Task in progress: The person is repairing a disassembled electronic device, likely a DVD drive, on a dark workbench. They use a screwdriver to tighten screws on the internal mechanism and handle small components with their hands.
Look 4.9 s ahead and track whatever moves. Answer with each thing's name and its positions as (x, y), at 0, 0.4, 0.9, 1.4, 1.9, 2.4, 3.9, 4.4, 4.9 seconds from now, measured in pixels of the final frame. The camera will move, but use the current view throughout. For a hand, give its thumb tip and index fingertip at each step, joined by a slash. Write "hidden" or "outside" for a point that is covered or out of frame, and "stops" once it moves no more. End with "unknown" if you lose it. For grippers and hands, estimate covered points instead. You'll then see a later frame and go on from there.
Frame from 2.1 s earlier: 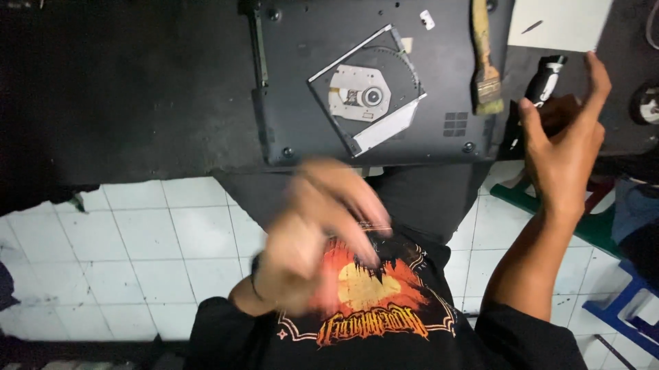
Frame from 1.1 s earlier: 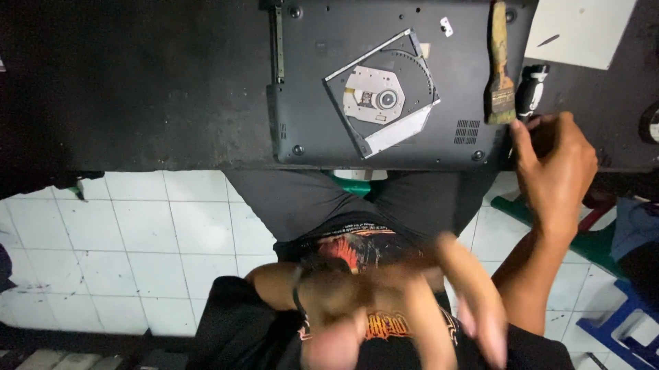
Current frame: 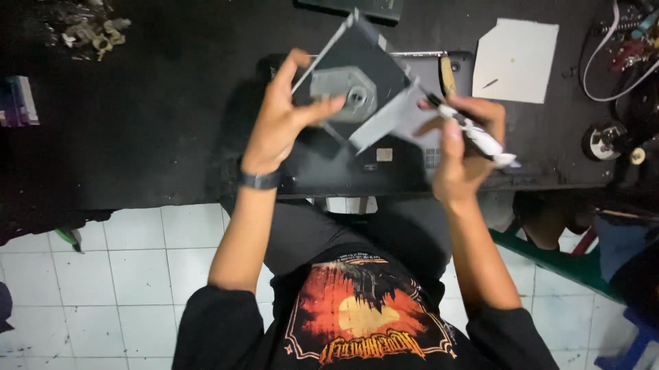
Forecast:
optical DVD drive tray mechanism: (352, 87) (354, 26) (356, 28) (356, 33) (363, 19) (372, 31) (381, 37) stops
black and white screwdriver: (472, 132) (394, 83) (400, 78) (400, 81) (416, 72) (436, 67) (438, 54) (449, 54) (447, 54)
left hand: (343, 104)/(318, 70) (334, 2)/outside (329, 9)/(335, 24) (332, 10)/(336, 7) (369, 41)/(345, 6) (364, 31)/(356, 11) (377, 55)/(358, 15) (377, 46)/(360, 11) (377, 44)/outside
right hand: (452, 123)/(454, 104) (375, 69)/(381, 52) (382, 58)/(395, 55) (383, 60)/(396, 64) (402, 50)/(406, 44) (409, 57)/(414, 42) (409, 40)/(416, 42) (421, 42)/(426, 39) (417, 42)/(422, 38)

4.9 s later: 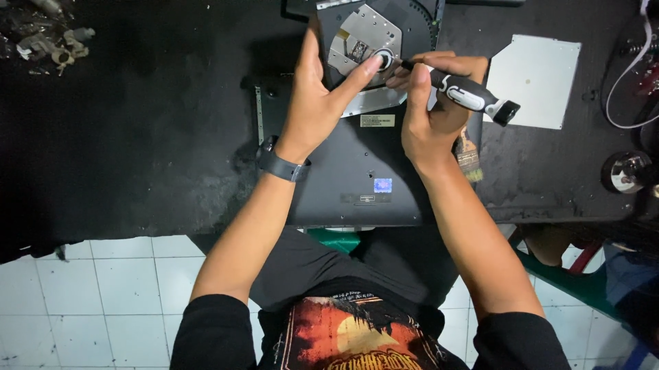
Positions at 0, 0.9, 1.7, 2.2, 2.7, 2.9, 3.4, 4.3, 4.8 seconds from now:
black and white screwdriver: (463, 92) (454, 88) (462, 91) (453, 92) (447, 89) (463, 88) (454, 87) (449, 88) (463, 89)
left hand: (376, 67)/(349, 14) (378, 71)/(335, 7) (375, 68)/(344, 19) (378, 71)/(340, 13) (377, 71)/(336, 14) (374, 69)/(338, 18) (374, 70)/(339, 19) (376, 71)/(345, 26) (378, 71)/(340, 18)
right hand: (424, 69)/(431, 64) (417, 65)/(426, 62) (427, 71)/(431, 66) (415, 69)/(426, 65) (408, 67)/(418, 66) (427, 66)/(433, 60) (414, 66)/(423, 63) (412, 65)/(420, 66) (424, 67)/(430, 62)

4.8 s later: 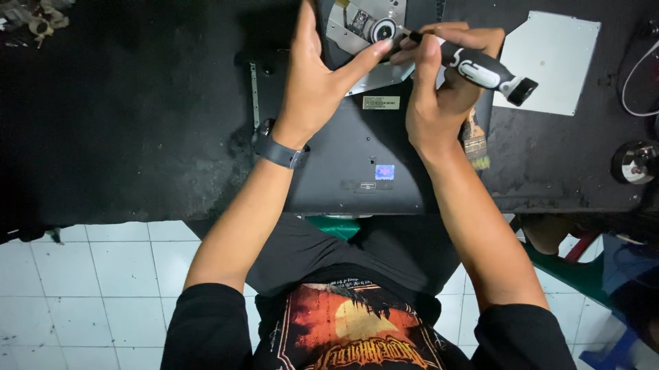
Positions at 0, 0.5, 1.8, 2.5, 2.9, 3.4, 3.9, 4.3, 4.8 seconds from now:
black and white screwdriver: (477, 68) (458, 68) (459, 70) (460, 66) (459, 65) (466, 69) (459, 69) stops
left hand: (383, 48)/outside (378, 45)/outside (377, 44)/outside (376, 42)/outside (376, 41)/outside (377, 45)/outside (375, 46)/outside (360, 32)/(347, 2) (329, 16)/outside
right hand: (435, 43)/(442, 37) (417, 43)/(429, 40) (415, 46)/(428, 39) (416, 42)/(427, 37) (414, 41)/(426, 38) (424, 45)/(437, 41) (415, 44)/(426, 37) stops

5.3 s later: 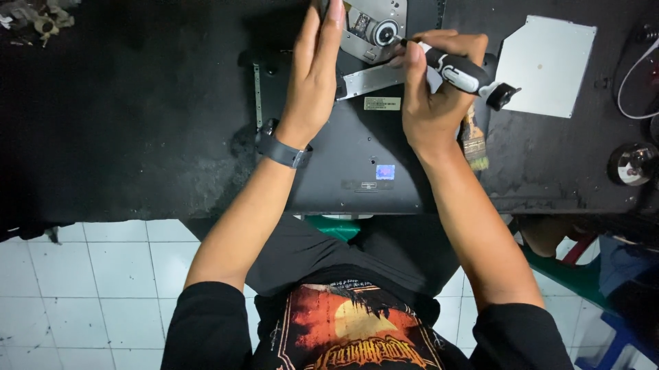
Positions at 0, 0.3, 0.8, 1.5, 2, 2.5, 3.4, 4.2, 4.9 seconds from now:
left hand: (335, 13)/outside (334, 16)/outside (334, 14)/outside (330, 19)/outside (331, 15)/outside (336, 31)/outside (331, 21)/outside (332, 12)/(349, 18) (331, 18)/outside

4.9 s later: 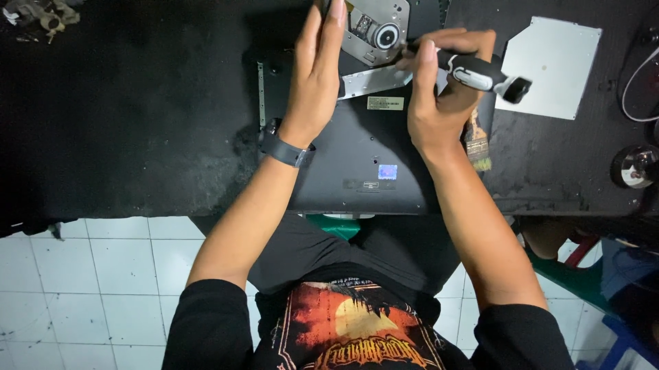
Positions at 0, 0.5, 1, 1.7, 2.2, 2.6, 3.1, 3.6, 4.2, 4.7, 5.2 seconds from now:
left hand: (336, 18)/outside (338, 12)/(358, 1) (337, 15)/outside (337, 18)/outside (337, 13)/(356, 5) (335, 15)/outside (335, 15)/outside (335, 12)/(354, 19) (335, 13)/outside (336, 15)/outside (335, 14)/outside
right hand: (432, 43)/(437, 50) (428, 42)/(436, 41) (433, 47)/(440, 51) (425, 45)/(432, 44) (417, 46)/(424, 47) (425, 44)/(430, 46) (433, 44)/(438, 45) (422, 45)/(430, 47) (415, 47)/(423, 46) (422, 45)/(429, 42) (420, 45)/(432, 41)

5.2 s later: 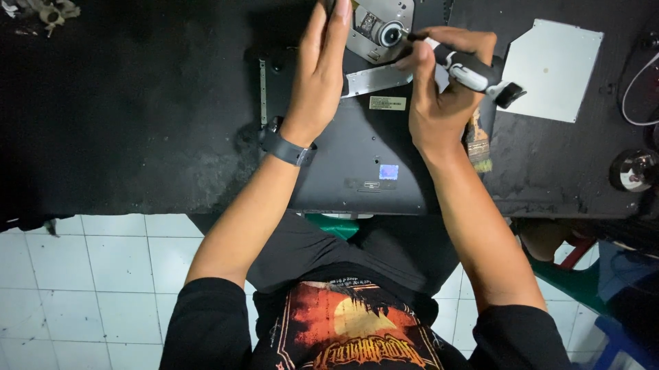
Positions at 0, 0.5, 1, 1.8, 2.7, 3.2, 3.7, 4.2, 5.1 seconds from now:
optical DVD drive tray mechanism: (387, 27) (386, 26) (387, 28) (392, 27) (399, 28) stops
black and white screwdriver: (467, 70) (475, 71) (475, 72) (495, 77) (455, 88) (443, 88) (449, 86) stops
left hand: (341, 13)/outside (342, 12)/outside (343, 14)/outside (387, 39)/(371, 0) (359, 19)/outside (349, 32)/outside (353, 40)/(348, 2) (354, 27)/outside (359, 18)/outside
right hand: (426, 45)/(438, 41) (436, 42)/(442, 40) (437, 43)/(442, 47) (460, 52)/(466, 52) (429, 52)/(442, 43) (409, 58)/(423, 51) (415, 55)/(429, 49) (412, 52)/(423, 48) (418, 51)/(432, 50)

